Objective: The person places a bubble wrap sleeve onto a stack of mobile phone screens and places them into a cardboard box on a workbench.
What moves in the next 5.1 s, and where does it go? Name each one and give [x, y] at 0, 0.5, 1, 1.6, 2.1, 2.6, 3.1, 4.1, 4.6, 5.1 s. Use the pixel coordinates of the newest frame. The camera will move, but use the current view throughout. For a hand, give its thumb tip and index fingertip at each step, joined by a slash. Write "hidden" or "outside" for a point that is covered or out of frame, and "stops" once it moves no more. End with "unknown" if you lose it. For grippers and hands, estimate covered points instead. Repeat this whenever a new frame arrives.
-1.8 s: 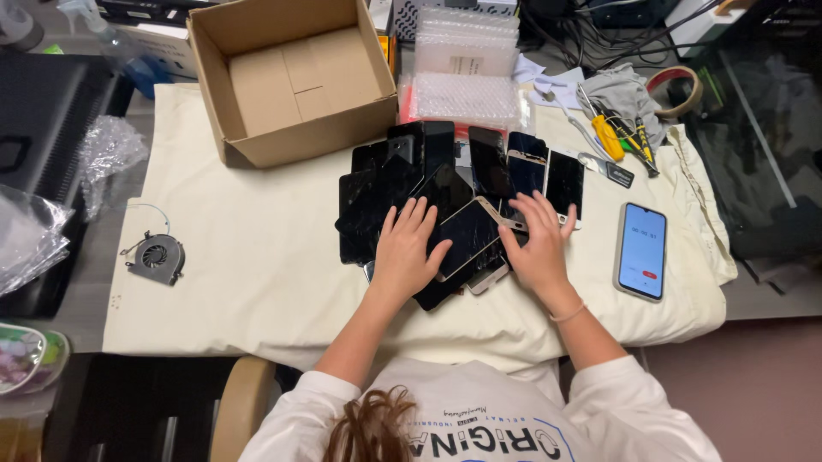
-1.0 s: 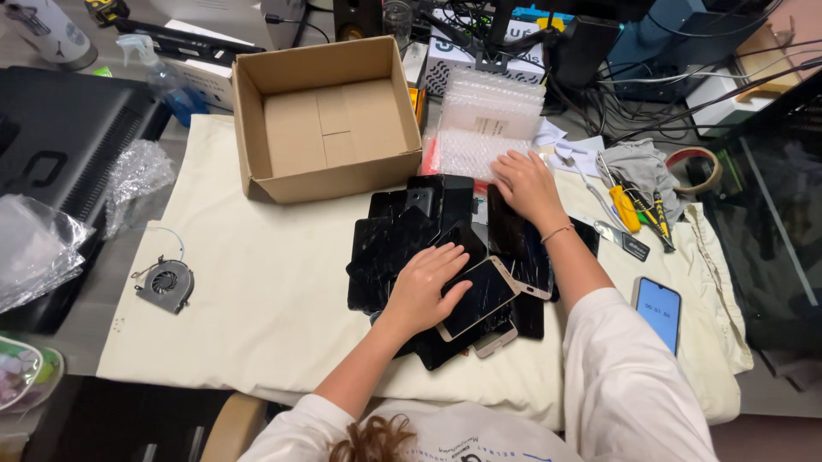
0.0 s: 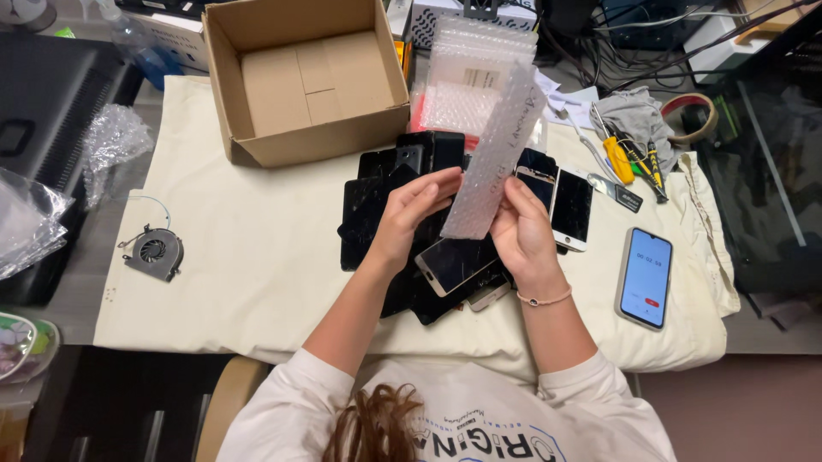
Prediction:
bubble wrap sleeve with handwriting: [495, 151] [440, 214] [433, 212] [430, 209] [454, 204] [429, 240] [420, 234] [421, 233] [402, 217] [396, 214]
left hand: [437, 183]/[459, 167] [443, 247]/[444, 160] [447, 260]/[422, 165] [430, 249]/[412, 163] [341, 210]/[316, 136] [434, 278]/[467, 206] [440, 287]/[451, 205] [450, 274]/[449, 201] [433, 251]/[425, 189] [428, 249]/[418, 186]
right hand: [510, 179]/[502, 178] [511, 193]/[503, 192] [497, 226]/[500, 216] [490, 223]/[483, 206] [519, 213]/[515, 219] [474, 243]/[473, 231] [469, 252]/[476, 238] [487, 234]/[477, 231] [486, 241]/[504, 228] [509, 242]/[509, 235]

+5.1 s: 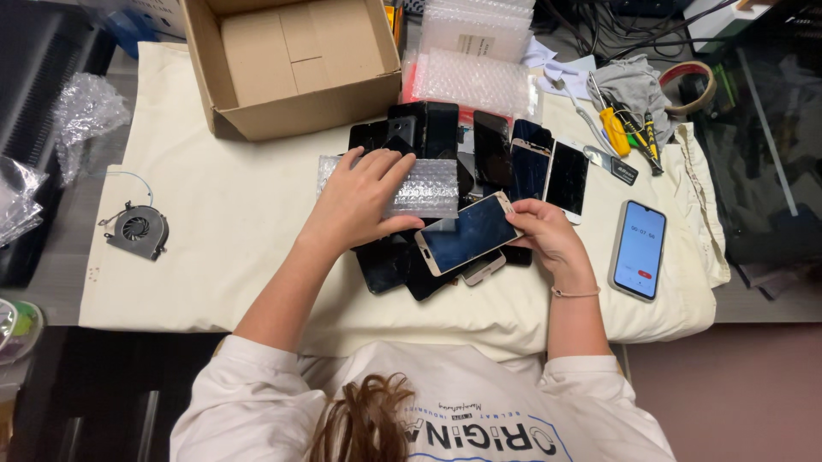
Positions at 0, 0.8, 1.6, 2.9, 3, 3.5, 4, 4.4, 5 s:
bubble wrap sleeve with handwriting: [392, 186] [393, 164] [399, 160] [419, 171] [419, 172] [424, 175] [430, 177] stops
gold-framed phone screen: [469, 234] [526, 166] [520, 175] [498, 181] [493, 180] [471, 178] [465, 180] [462, 181] [468, 185]
left hand: [425, 223]/[413, 157] [423, 214]/[426, 132] [430, 207]/[428, 123] [442, 222]/[451, 135] [443, 222]/[451, 135] [449, 223]/[456, 138] [453, 225]/[462, 139] [453, 226]/[465, 139] [451, 234]/[464, 136]
right hand: [506, 216]/[506, 210] [570, 185]/[585, 159] [563, 193]/[579, 165] [538, 194]/[549, 161] [539, 189]/[544, 158] [527, 192]/[519, 174] [518, 191]/[509, 184] [514, 192]/[512, 185] [516, 198]/[517, 191]

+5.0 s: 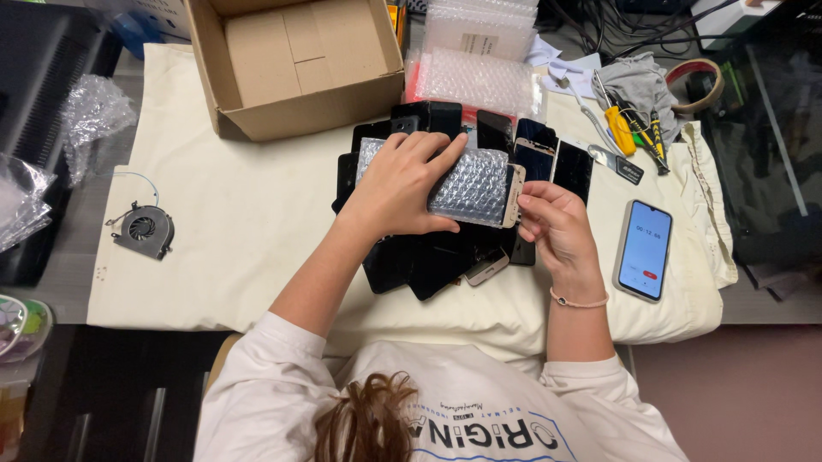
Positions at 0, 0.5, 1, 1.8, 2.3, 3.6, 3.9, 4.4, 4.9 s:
bubble wrap sleeve with handwriting: [433, 181] [435, 185] [440, 187] [441, 186] [444, 190] [293, 74] [299, 95] [298, 106] [301, 108]
left hand: [454, 235]/[467, 136] [454, 238]/[470, 137] [459, 236]/[480, 143] [460, 237]/[481, 143] [462, 242]/[487, 151] [228, 75]/[231, 64] [222, 93]/[233, 101] [239, 94]/[230, 110] [235, 91]/[250, 101]
right hand: [520, 198]/[521, 191] [510, 203]/[501, 183] [524, 188]/[508, 176] [523, 191]/[522, 178] [512, 189]/[506, 182] [338, 57]/[327, 43] [338, 80]/[332, 81] [338, 86]/[336, 91] [346, 85]/[338, 94]

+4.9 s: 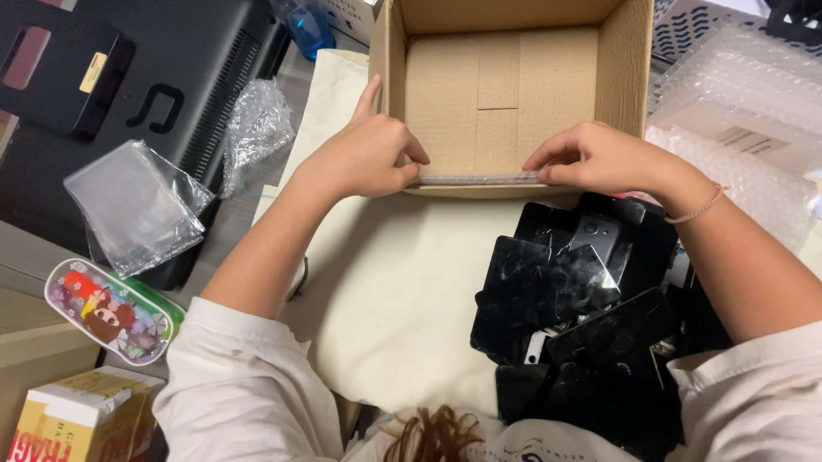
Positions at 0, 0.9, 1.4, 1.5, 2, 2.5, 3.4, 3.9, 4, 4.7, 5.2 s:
bubble wrap sleeve with handwriting: [475, 180] [497, 142] [504, 137] [506, 128] [480, 172] [477, 175] [449, 160] stops
clear bubble wrap sleeve: [716, 185] [716, 185] [716, 185] [716, 185] [716, 185] [716, 185] [716, 185] [732, 179] [728, 179] [719, 297] [682, 409]
left hand: [413, 164]/[422, 167] [422, 157]/[412, 170] [429, 154]/[423, 166] [424, 156]/[430, 162] [400, 153]/[395, 169] [390, 174]/[387, 178] [688, 319]/[705, 309] [688, 179]/[672, 161] [684, 184]/[663, 158] [634, 298]/[626, 237] [576, 391]/[580, 330]
right hand: [545, 175]/[527, 174] [488, 109]/[506, 108] [502, 86]/[517, 85] [523, 76]/[530, 76] [544, 173]/[549, 174] [545, 177]/[541, 162] [722, 359]/[747, 339] [804, 232]/[801, 219] [793, 230]/[795, 214] [795, 374]/outside outside

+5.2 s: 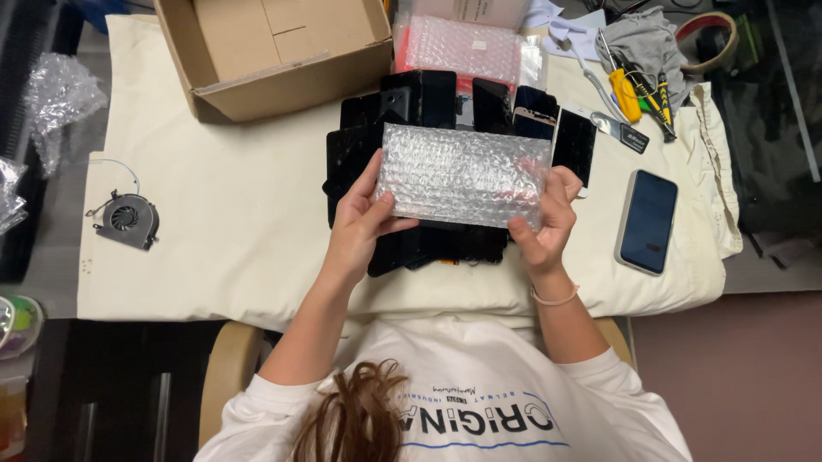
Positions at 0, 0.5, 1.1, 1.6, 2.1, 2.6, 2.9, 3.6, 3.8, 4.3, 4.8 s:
clear bubble wrap sleeve: [464, 176] [442, 191] [434, 208] [387, 172] [339, 150] [357, 154] [371, 156] [388, 130] [393, 131] [410, 92] [443, 93]
cracked black phone screen: [492, 105] [492, 105] [492, 105] [495, 117] [494, 117] [496, 133] [494, 136] [505, 114] [505, 109] [549, 125] [527, 120]
left hand: [390, 194]/[382, 152] [415, 210]/[361, 149] [444, 270]/[459, 169] [381, 218]/[397, 145] [347, 207]/[332, 121] [364, 208]/[354, 128] [375, 214]/[368, 130] [390, 202]/[397, 103] [395, 202]/[403, 104] [408, 170]/[424, 66] [436, 169]/[457, 67]
right hand: [507, 222]/[506, 211] [511, 209]/[507, 209] [490, 211]/[473, 213] [511, 156]/[521, 156] [472, 143]/[517, 155] [503, 164]/[531, 142] [507, 153]/[528, 134] [538, 111]/[535, 104] [541, 104]/[535, 109] [595, 99]/[595, 89] [565, 96]/[563, 88]

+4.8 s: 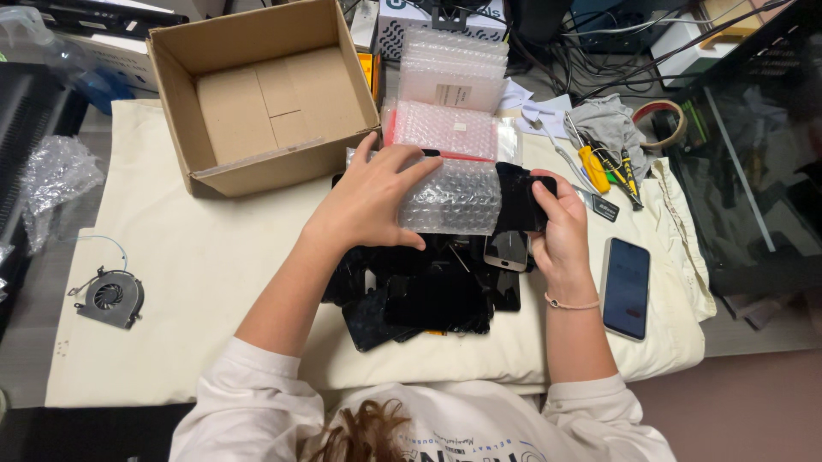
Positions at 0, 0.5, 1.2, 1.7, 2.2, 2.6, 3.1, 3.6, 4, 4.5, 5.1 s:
clear bubble wrap sleeve: [425, 194] [430, 202] [436, 210] [431, 207] [433, 208] [436, 211] [440, 216] [442, 217] [440, 203] [461, 189] [460, 196]
cracked black phone screen: [505, 198] [490, 207] [463, 212] [447, 209] [443, 210] [442, 211] [441, 216] [439, 216] [437, 203] [454, 190] [452, 200]
left hand: [421, 253]/[439, 163] [425, 258]/[443, 171] [433, 265]/[451, 180] [428, 260]/[446, 177] [429, 260]/[447, 177] [432, 262]/[451, 178] [435, 268]/[454, 184] [436, 271]/[459, 182] [416, 251]/[463, 172] [442, 224]/[403, 147] [386, 212]/[389, 197]
right hand: [537, 183]/[535, 175] [528, 193]/[522, 181] [498, 208]/[487, 198] [499, 213]/[493, 201] [494, 214]/[483, 208] [488, 213]/[479, 205] [480, 218]/[474, 203] [478, 226]/[473, 200] [505, 199]/[491, 184] [523, 186]/[532, 175] [488, 174]/[486, 160]

